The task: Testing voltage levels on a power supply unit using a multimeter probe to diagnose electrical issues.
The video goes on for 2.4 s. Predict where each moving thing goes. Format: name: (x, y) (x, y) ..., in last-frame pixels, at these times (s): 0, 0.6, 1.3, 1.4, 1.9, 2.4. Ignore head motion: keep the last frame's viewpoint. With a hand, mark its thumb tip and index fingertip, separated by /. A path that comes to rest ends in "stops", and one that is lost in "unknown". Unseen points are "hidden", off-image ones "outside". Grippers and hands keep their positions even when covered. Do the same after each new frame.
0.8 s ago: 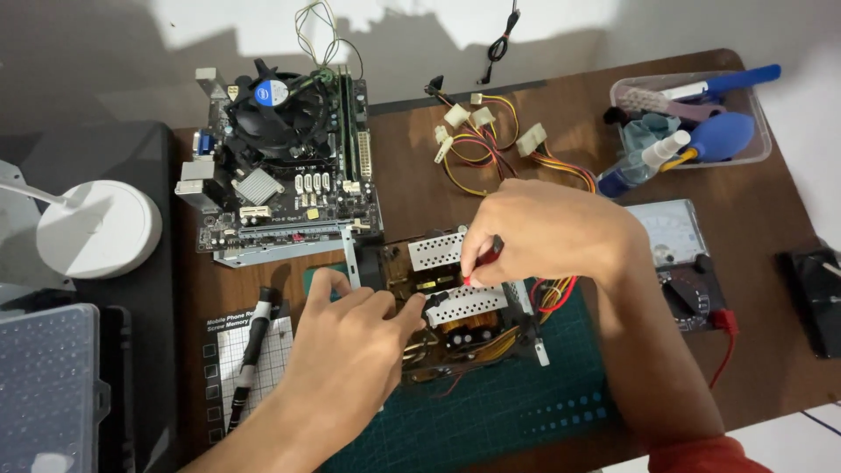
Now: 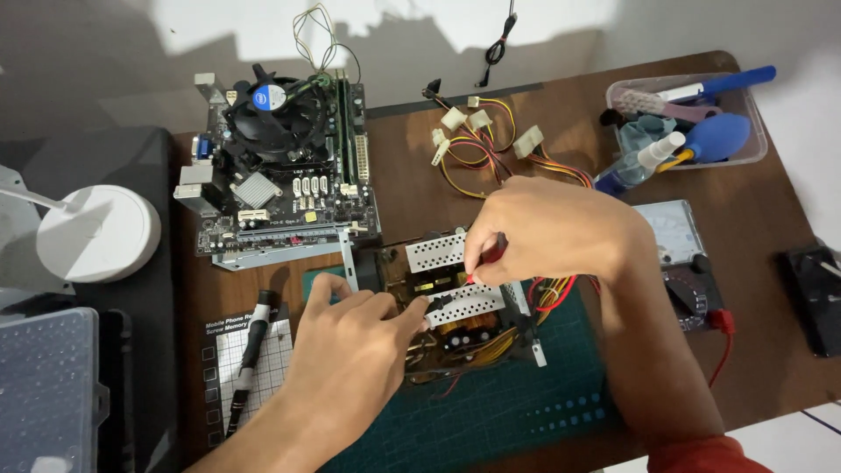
left hand: (411, 324)/(423, 302) (413, 324)/(424, 301) (422, 320)/(432, 302) stops

